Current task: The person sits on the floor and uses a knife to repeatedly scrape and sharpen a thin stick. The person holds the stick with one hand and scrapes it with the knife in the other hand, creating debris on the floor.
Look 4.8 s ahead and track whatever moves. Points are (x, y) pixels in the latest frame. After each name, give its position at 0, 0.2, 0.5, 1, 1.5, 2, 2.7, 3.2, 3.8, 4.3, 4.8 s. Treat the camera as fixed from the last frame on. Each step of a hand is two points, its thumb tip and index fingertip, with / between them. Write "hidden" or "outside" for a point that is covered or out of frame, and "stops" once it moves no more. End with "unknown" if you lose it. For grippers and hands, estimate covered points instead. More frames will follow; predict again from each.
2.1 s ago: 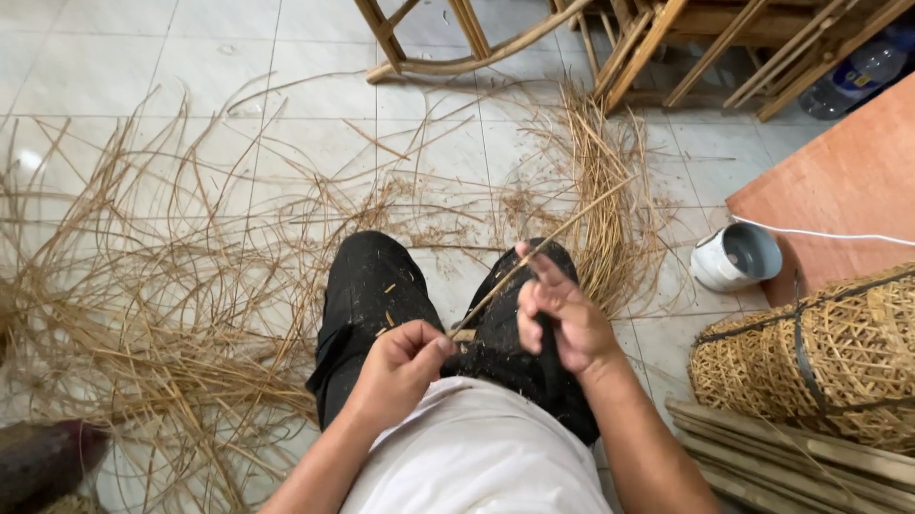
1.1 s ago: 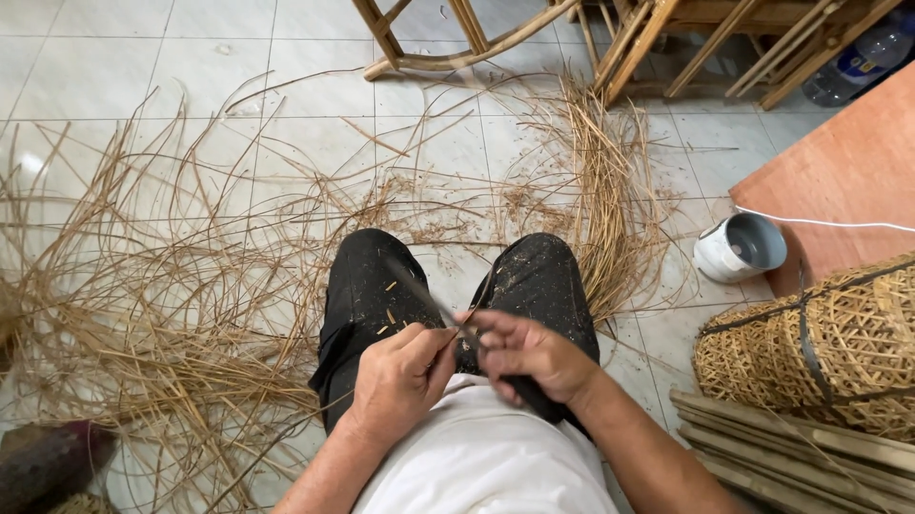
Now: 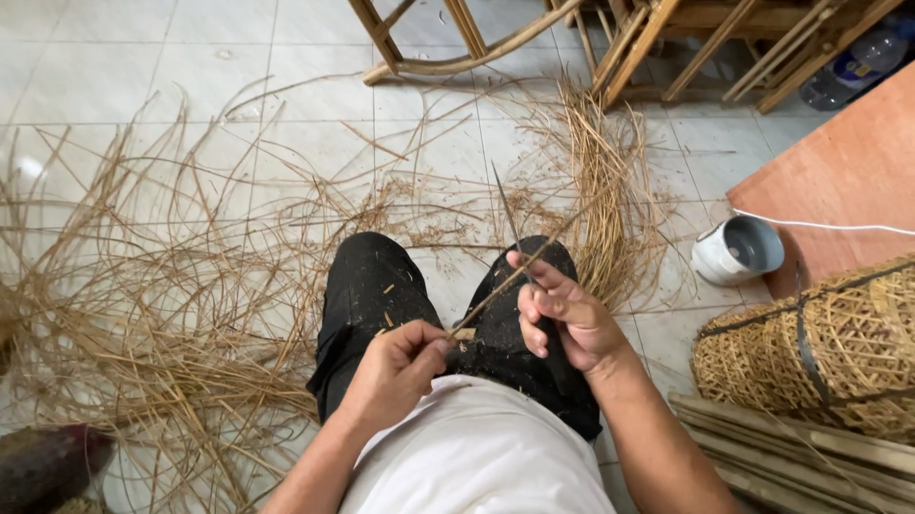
knife with black handle: (529, 277) (478, 341) (461, 350) (496, 315) (522, 301) (515, 308) (546, 267) (460, 341) (522, 291) (486, 326) (522, 279)
thin rattan stick: (480, 306) (476, 321) (473, 337) (468, 325) (471, 324) (460, 333) (475, 315) (472, 330) (465, 321) (462, 327) (472, 320)
left hand: (444, 346)/(451, 353) (457, 344)/(466, 353) (459, 348)/(472, 358) (453, 342)/(459, 355) (443, 358)/(446, 371) (446, 353)/(445, 354) (442, 350)/(450, 354) (454, 351)/(459, 363) (449, 347)/(446, 349) (447, 350)/(446, 363) (444, 354)/(449, 361)
right hand: (537, 304)/(511, 259) (490, 357)/(458, 307) (482, 377)/(446, 330) (496, 341)/(466, 296) (519, 326)/(490, 276) (509, 324)/(485, 285) (551, 285)/(527, 242) (484, 366)/(454, 325) (516, 303)/(494, 262) (483, 353)/(456, 318) (531, 306)/(505, 273)

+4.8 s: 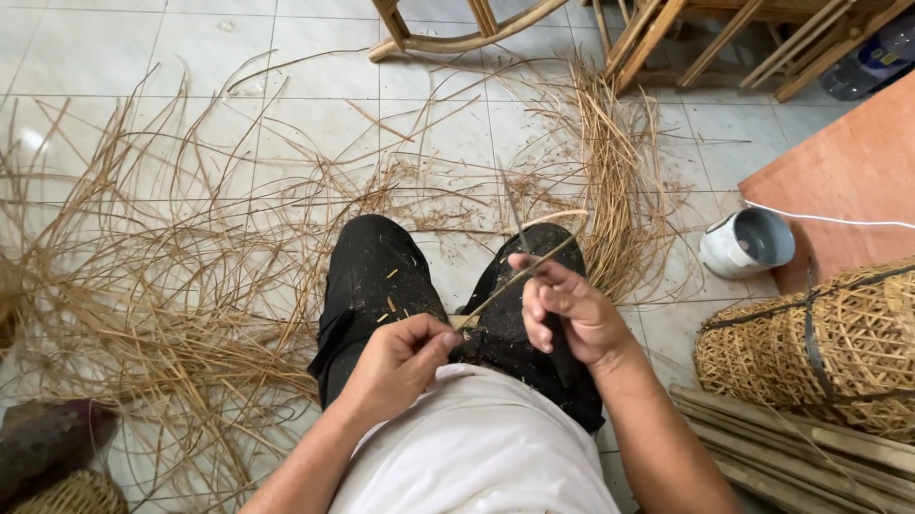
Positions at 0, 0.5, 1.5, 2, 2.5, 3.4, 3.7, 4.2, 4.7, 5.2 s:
knife with black handle: (532, 268) (494, 312) (462, 316) (460, 323) (461, 320) (459, 317) (457, 318) (505, 291) (546, 288) (481, 315)
left hand: (449, 342)/(455, 349) (458, 342)/(468, 355) (480, 328)/(481, 337) (488, 334)/(495, 346) (481, 331)/(489, 326) (475, 326)/(483, 328) (496, 337)/(501, 335) (463, 326)/(476, 320) (461, 321)/(473, 331) (468, 317)/(472, 320)
right hand: (540, 296)/(514, 261) (495, 336)/(471, 289) (478, 346)/(473, 286) (478, 351)/(468, 292) (478, 349)/(473, 284) (474, 346)/(469, 285) (472, 349)/(462, 290) (511, 314)/(496, 271) (539, 282)/(521, 298) (493, 334)/(467, 297)

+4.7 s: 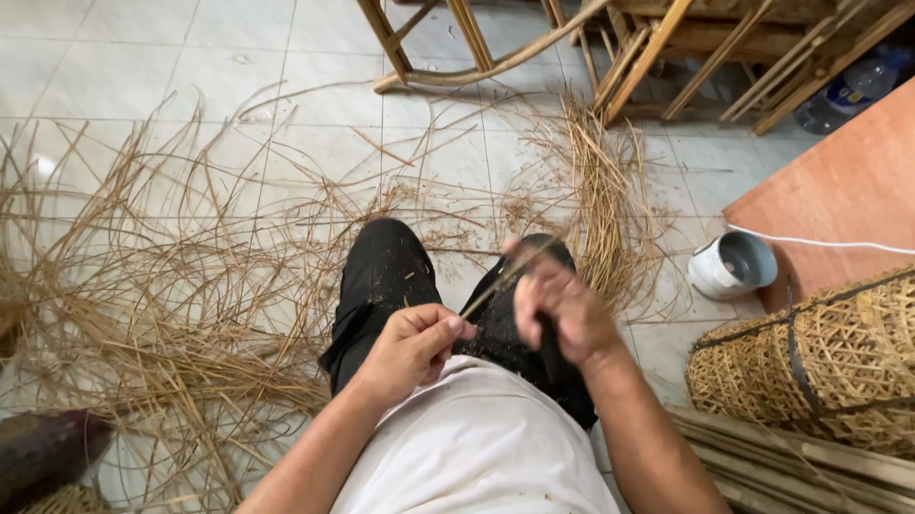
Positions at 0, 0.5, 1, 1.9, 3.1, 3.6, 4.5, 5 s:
knife with black handle: (535, 286) (475, 316) (533, 278) (491, 315) (505, 295) (533, 276) (522, 308) (593, 248)
left hand: (456, 322)/(468, 333) (463, 318)/(468, 321) (451, 318)/(447, 323) (457, 315)/(456, 319) (461, 321)/(462, 310) (455, 328)/(452, 326) (462, 337)/(461, 334) (449, 340)/(450, 336)
right hand: (528, 281)/(512, 295) (487, 333)/(462, 300) (525, 283)/(502, 249) (494, 328)/(466, 285) (504, 306)/(486, 268) (528, 280)/(509, 244) (517, 315)/(492, 280) (595, 257)/(574, 228)

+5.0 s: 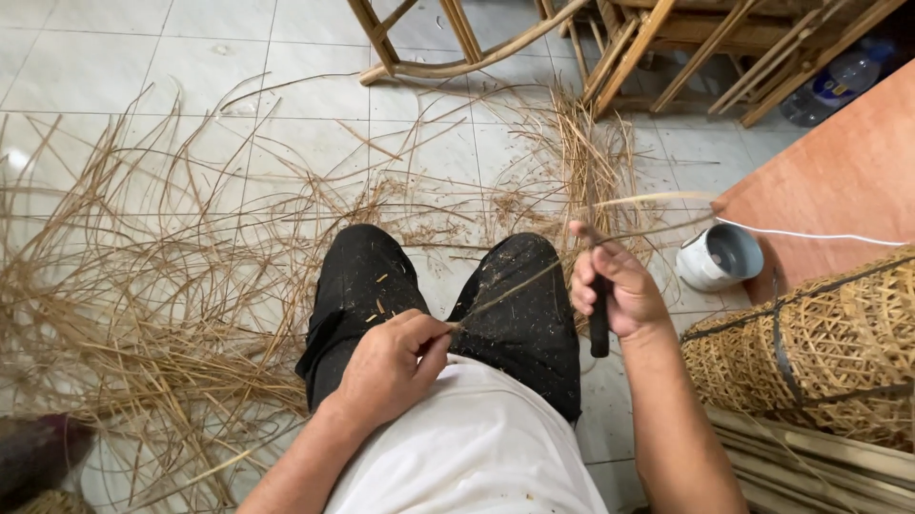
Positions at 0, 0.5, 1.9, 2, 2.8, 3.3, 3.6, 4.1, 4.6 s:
knife with black handle: (593, 246) (663, 237) (578, 321) (572, 301) (623, 297) (551, 318) (518, 331) (509, 347) (539, 304)
thin rattan stick: (483, 307) (500, 315) (474, 321) (471, 335) (458, 341) (463, 343) (498, 337) (481, 333) (478, 334)
left hand: (446, 339)/(447, 335) (438, 350)/(447, 342) (427, 351)/(430, 355) (420, 362)/(424, 365) (366, 366)/(375, 367) (386, 372)/(392, 350) (482, 351)/(492, 348) (471, 344)/(476, 344) (462, 346)/(472, 347)
right hand: (595, 255)/(573, 225) (666, 270)/(618, 237) (573, 352)/(537, 304) (568, 345)/(549, 286) (606, 356)/(582, 286) (560, 354)/(527, 308) (528, 361)/(501, 322) (509, 363)/(479, 314) (545, 327)/(518, 283)

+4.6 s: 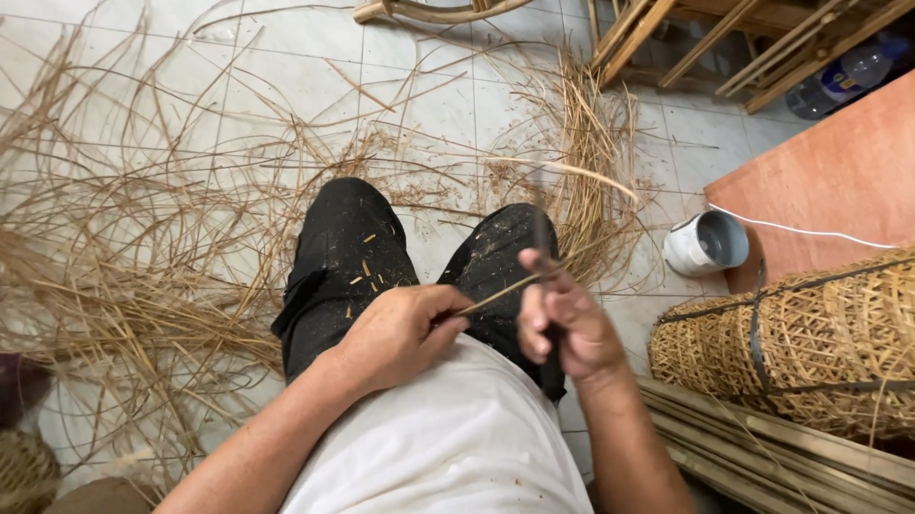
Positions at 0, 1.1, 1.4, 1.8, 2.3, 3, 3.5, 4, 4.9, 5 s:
knife with black handle: (545, 278) (531, 295) (502, 298) (523, 295) (514, 286) (506, 287) (523, 232) (576, 176) (559, 215) (549, 230)
thin rattan stick: (479, 304) (478, 308) (481, 317) (482, 305) (467, 296) (463, 282) (471, 233) (466, 240) (466, 263) (470, 266)
left hand: (461, 316)/(472, 317) (455, 331)/(467, 337) (466, 331)/(474, 333) (460, 327)/(464, 324) (445, 318)/(448, 316) (447, 297)/(445, 292) (452, 251)/(448, 253) (430, 263)/(441, 262) (439, 283)/(442, 282) (441, 286)/(447, 286)
right hand: (549, 303)/(525, 255) (526, 312)/(503, 267) (514, 326)/(495, 277) (517, 318)/(495, 274) (510, 301)/(488, 250) (493, 302)/(478, 294) (507, 239)/(485, 196) (577, 202)/(548, 166) (557, 219)/(539, 181) (543, 233)/(518, 192)

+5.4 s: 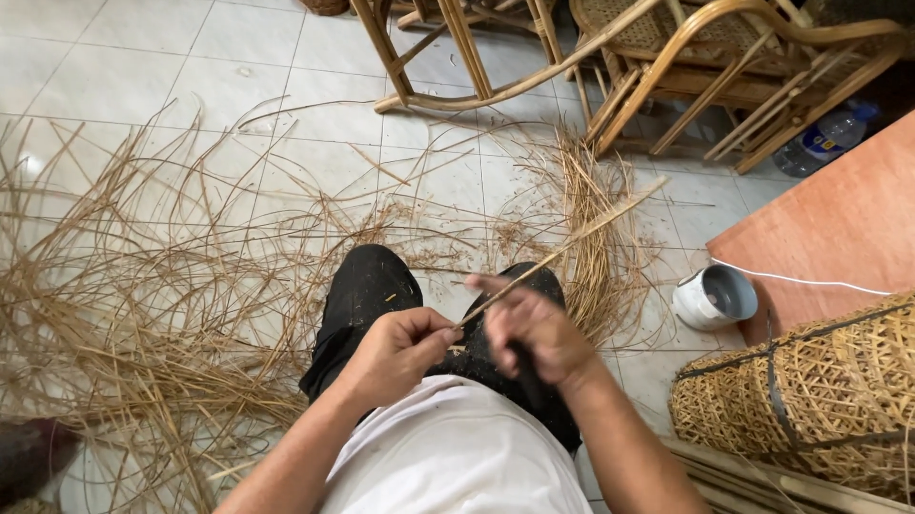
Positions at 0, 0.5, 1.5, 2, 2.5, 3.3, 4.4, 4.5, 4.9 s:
knife with black handle: (505, 317) (490, 304) (462, 307) (461, 326) (458, 316) (501, 291) (505, 322) (511, 318) (475, 338)
thin rattan stick: (472, 314) (475, 326) (483, 301) (482, 312) (478, 312) (473, 313) (474, 321) (475, 321) (483, 330)
left hand: (446, 336)/(458, 337) (450, 354)/(463, 354) (490, 321)/(498, 321) (470, 318)/(487, 326) (471, 326)/(479, 328) (452, 335)/(466, 326) (459, 333)/(464, 347) (462, 335)/(469, 351) (476, 335)/(482, 350)
right hand: (500, 316)/(470, 279) (501, 328)/(485, 289) (477, 336)/(471, 286) (480, 357)/(471, 299) (473, 351)/(462, 297) (501, 316)/(490, 267) (501, 327)/(478, 292) (506, 317)/(475, 289) (487, 357)/(460, 321)

